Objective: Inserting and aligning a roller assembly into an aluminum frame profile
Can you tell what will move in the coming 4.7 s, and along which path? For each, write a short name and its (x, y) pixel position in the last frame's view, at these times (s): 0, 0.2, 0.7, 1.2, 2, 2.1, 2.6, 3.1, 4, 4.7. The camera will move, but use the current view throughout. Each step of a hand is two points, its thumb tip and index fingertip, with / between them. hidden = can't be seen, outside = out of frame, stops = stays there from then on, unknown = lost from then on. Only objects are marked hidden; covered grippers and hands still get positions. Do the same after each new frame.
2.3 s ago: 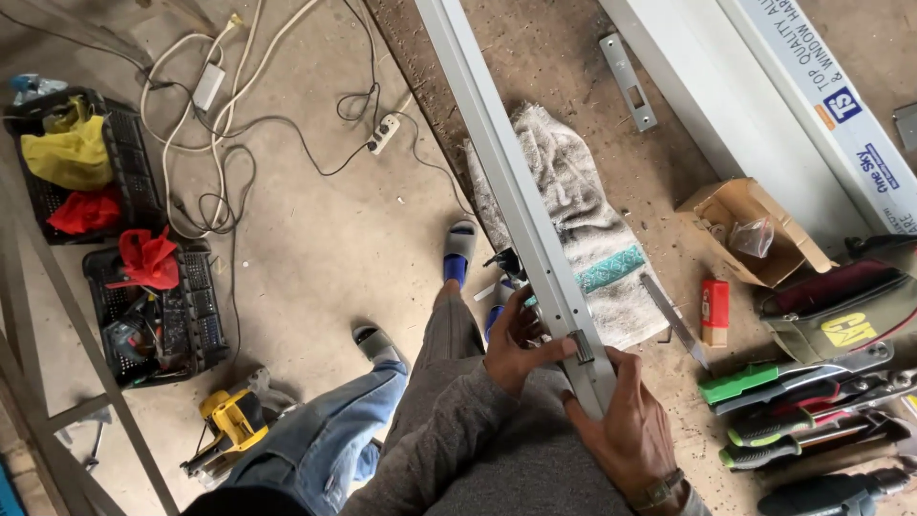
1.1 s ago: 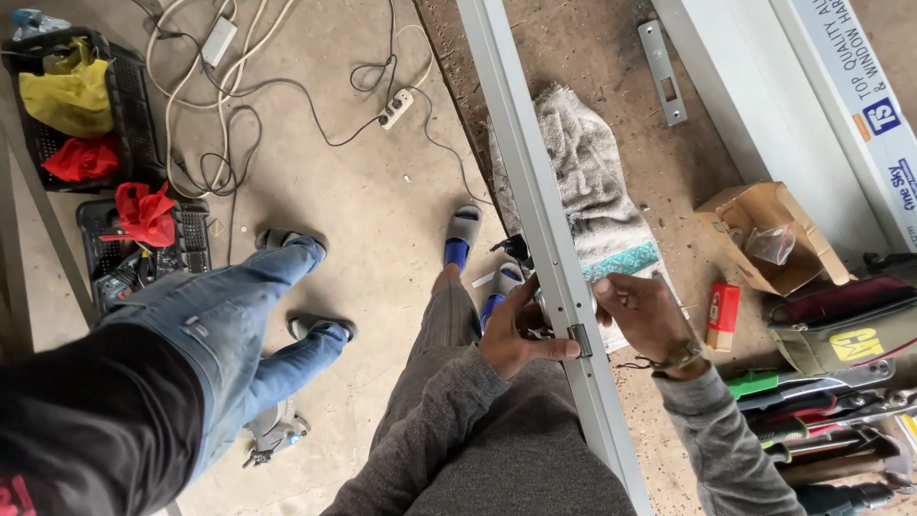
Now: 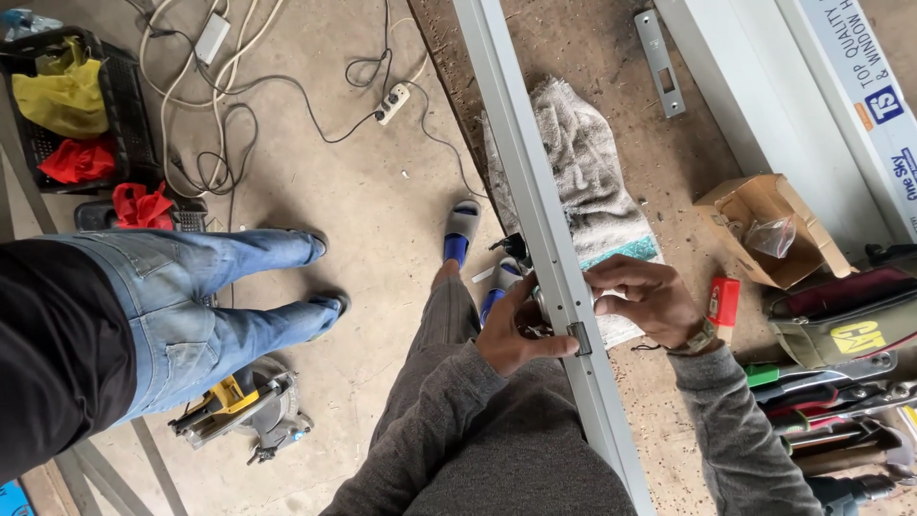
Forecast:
long grey aluminum frame profile with lock fitting: (542, 218) (541, 216) (542, 215) (528, 219) (520, 219) (519, 220) (525, 218) (547, 220) (544, 223) (540, 226)
left hand: (589, 348)/(555, 258) (589, 351)/(557, 259) (583, 352)/(559, 267) (568, 356)/(560, 279) (558, 353)/(556, 292) (560, 355)/(557, 295) (561, 356)/(558, 290) (588, 352)/(566, 263) (585, 344)/(560, 270) (581, 344)/(560, 275)
right hand: (596, 307)/(585, 280) (590, 300)/(580, 286) (596, 310)/(586, 279) (608, 297)/(592, 273) (611, 305)/(598, 270) (608, 307)/(594, 272) (591, 314)/(587, 297) (619, 336)/(585, 284) (585, 348)/(563, 307) (586, 346)/(571, 322)

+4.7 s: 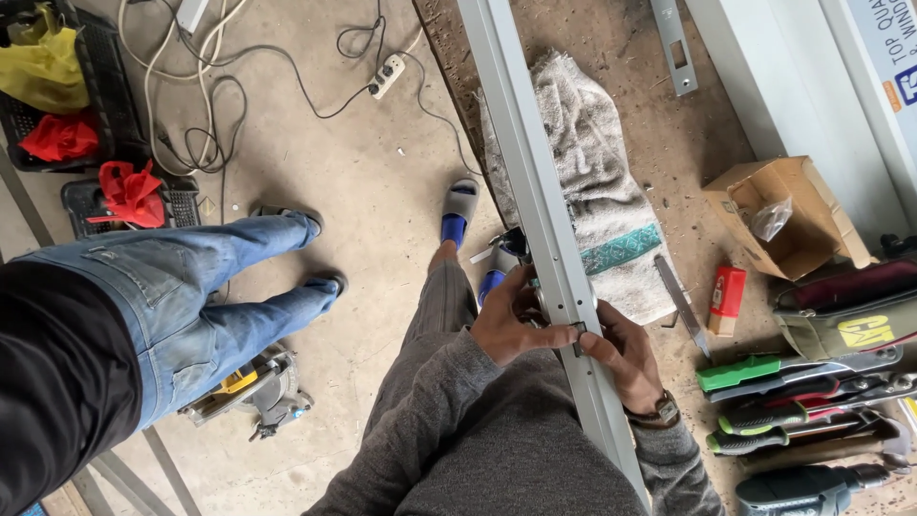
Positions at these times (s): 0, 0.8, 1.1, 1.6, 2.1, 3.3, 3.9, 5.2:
left hand: (583, 344)/(562, 268) (573, 346)/(559, 268) (535, 313)/(524, 276) (548, 313)/(536, 297) (548, 306)/(539, 277) (538, 315)/(535, 290) (545, 324)/(546, 297) (555, 307)/(563, 302)
right hand: (587, 340)/(572, 314) (580, 339)/(569, 306) (581, 338)/(568, 306) (588, 338)/(569, 313) (593, 327)/(565, 318) (576, 351)/(565, 317) (574, 351)/(584, 303) (608, 321)/(565, 308)

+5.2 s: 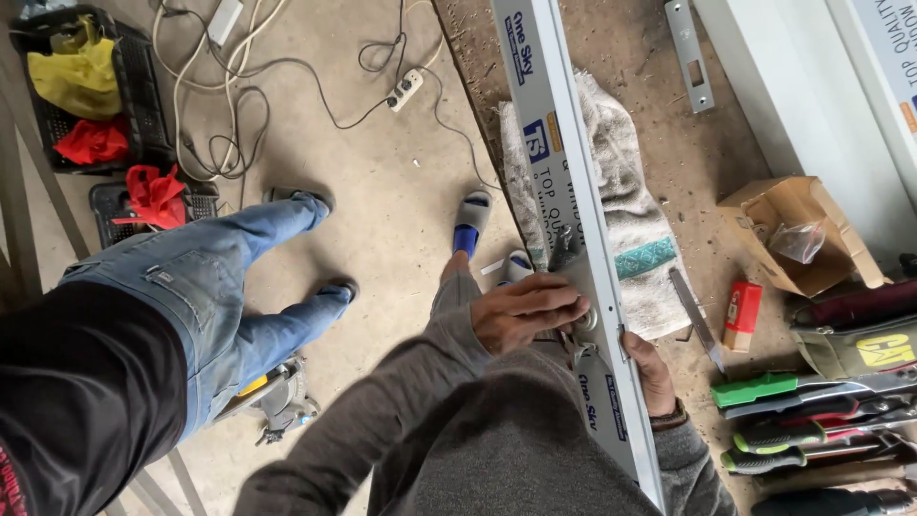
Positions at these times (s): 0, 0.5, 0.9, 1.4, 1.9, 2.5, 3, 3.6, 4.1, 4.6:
left hand: (573, 310)/(581, 304) (573, 322)/(565, 300) (569, 320)/(574, 305) (571, 320)/(587, 298) (565, 335)/(561, 286) (590, 353)/(570, 286) (593, 368)/(580, 296) (575, 316)/(587, 306) (578, 287)/(557, 300) (579, 291)/(574, 295)
right hand: (625, 325)/(582, 311) (611, 350)/(587, 338) (615, 342)/(584, 324) (627, 337)/(580, 317) (607, 348)/(586, 325) (618, 335)/(590, 325) (616, 339)/(588, 325) (592, 341)/(584, 329) (589, 343)/(589, 325) (587, 343)/(593, 287)

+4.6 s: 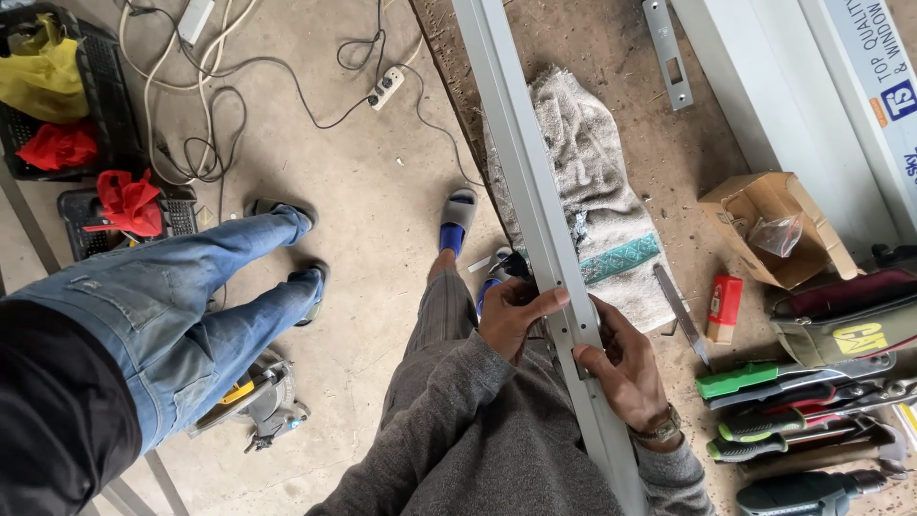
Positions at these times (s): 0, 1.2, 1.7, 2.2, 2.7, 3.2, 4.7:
left hand: (566, 294)/(561, 298) (577, 298)/(547, 318) (591, 286)/(534, 319) (580, 298)/(551, 319) (564, 317)/(567, 304) (538, 317)/(553, 299) (540, 315)/(565, 291)
right hand: (575, 347)/(580, 289) (589, 355)/(574, 319) (578, 352)/(580, 306) (581, 372)/(584, 314) (589, 405)/(602, 337) (593, 394)/(634, 337) (584, 355)/(601, 320)

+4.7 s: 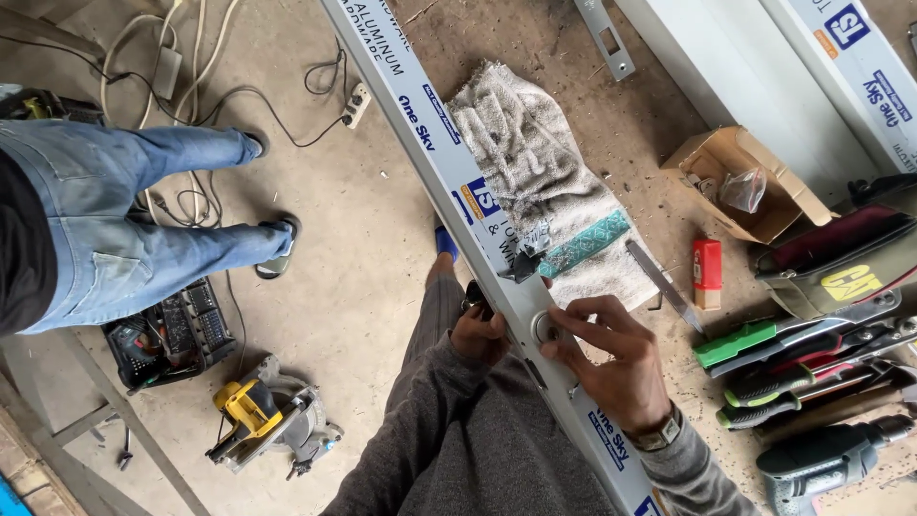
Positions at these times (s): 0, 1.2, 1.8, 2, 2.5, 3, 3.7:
long grey aluminum frame profile with lock fitting: (487, 238) (491, 241) (492, 238) (501, 236) (510, 228) (530, 215) (514, 194)
left hand: (505, 314)/(530, 285) (505, 316)/(540, 271) (505, 316)/(537, 257) (528, 312)/(538, 296) (569, 288)/(513, 318) (557, 316)/(519, 269) (556, 272)/(494, 226)
right hand: (545, 349)/(555, 312) (557, 398)/(577, 315) (546, 345)/(555, 306) (563, 356)/(567, 293) (581, 328)/(566, 295) (612, 323)/(581, 305) (567, 325)/(577, 274)

